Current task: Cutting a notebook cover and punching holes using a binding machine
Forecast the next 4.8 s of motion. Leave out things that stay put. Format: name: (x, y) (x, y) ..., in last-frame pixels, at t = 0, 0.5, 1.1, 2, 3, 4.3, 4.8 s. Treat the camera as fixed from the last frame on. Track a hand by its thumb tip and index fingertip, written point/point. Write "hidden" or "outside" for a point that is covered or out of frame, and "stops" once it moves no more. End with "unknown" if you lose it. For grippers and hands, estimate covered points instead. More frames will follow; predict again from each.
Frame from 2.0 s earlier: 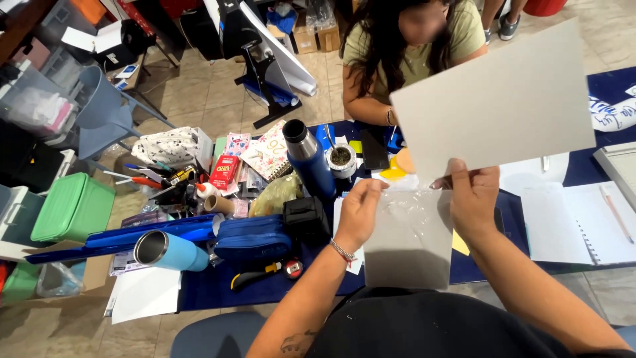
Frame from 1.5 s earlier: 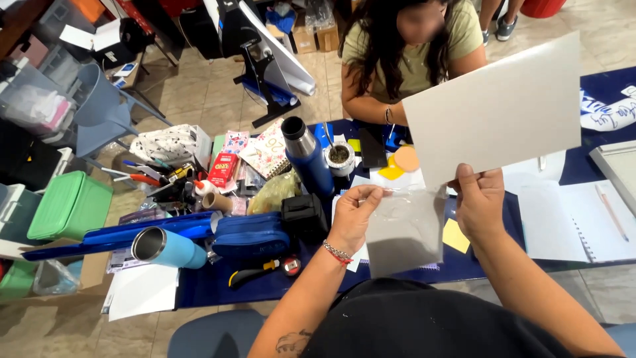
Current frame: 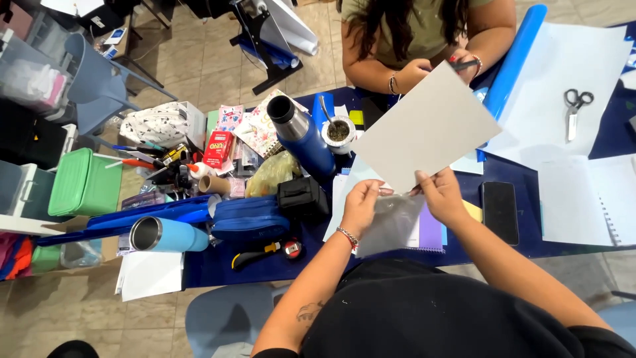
grey cardboard sheet: (427, 129) (427, 137) (369, 244) (445, 188) (408, 202) (419, 198) (416, 193)
clear plastic sleeve with cardboard: (391, 223) (379, 215) (372, 214) (386, 222) (375, 222) stops
left hand: (376, 183)/(383, 182) (378, 189)/(371, 187) (374, 195)/(376, 196) (365, 224)/(378, 200) (341, 218)/(340, 212) (356, 230)/(348, 217) (343, 216)/(348, 212)
right hand: (419, 171)/(417, 173) (434, 176)/(435, 175) (400, 224)/(385, 214) (436, 197)/(429, 186) (412, 202)/(406, 200) (427, 207)/(423, 202) (427, 204)/(422, 197)

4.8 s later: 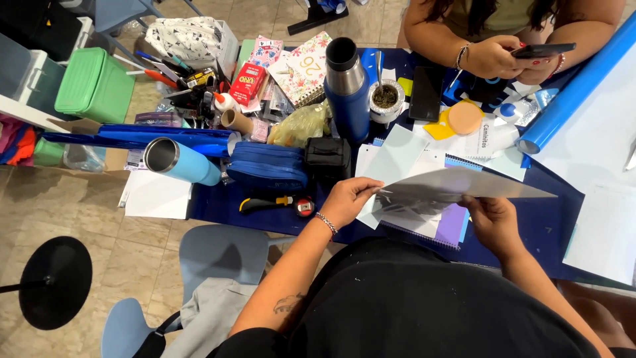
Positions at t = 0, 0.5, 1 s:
grey cardboard sheet: (462, 185) (440, 188) (422, 193)

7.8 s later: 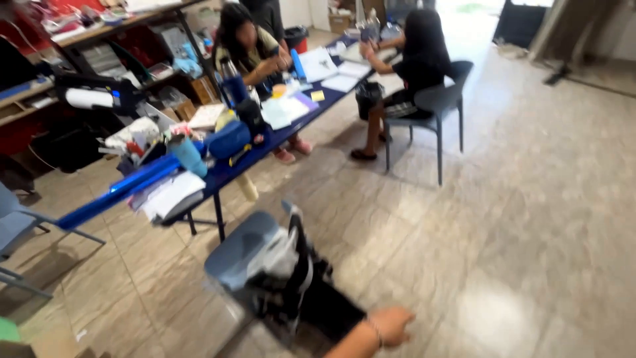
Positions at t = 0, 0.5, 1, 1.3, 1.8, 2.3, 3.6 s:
left hand: (411, 336)/(410, 320) (360, 239)/(355, 232) (311, 142)/(304, 135) (284, 123)/(271, 123) (279, 131)/(268, 136) (278, 126)/(273, 134) (274, 124)/(272, 130)

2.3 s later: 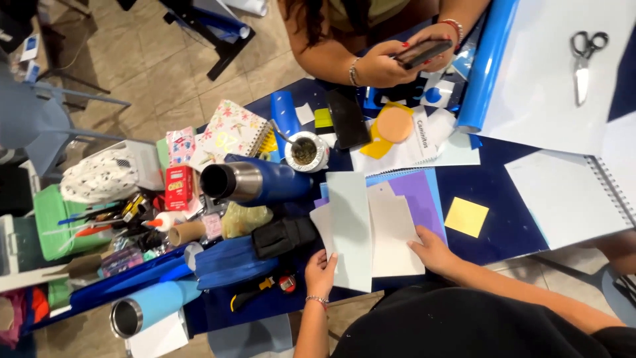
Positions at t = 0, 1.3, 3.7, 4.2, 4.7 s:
purple and blue spiral notebooks: (415, 207) (408, 229) (338, 255) outside outside
pale blue and white paper scraps: (363, 232) (354, 250) hidden (367, 279) hidden
left hand: (337, 253)/(326, 249) (324, 267)/(322, 258) (321, 293)/(315, 264) outside outside
right hand: (408, 241)/(406, 229) (438, 253)/(438, 234) unknown

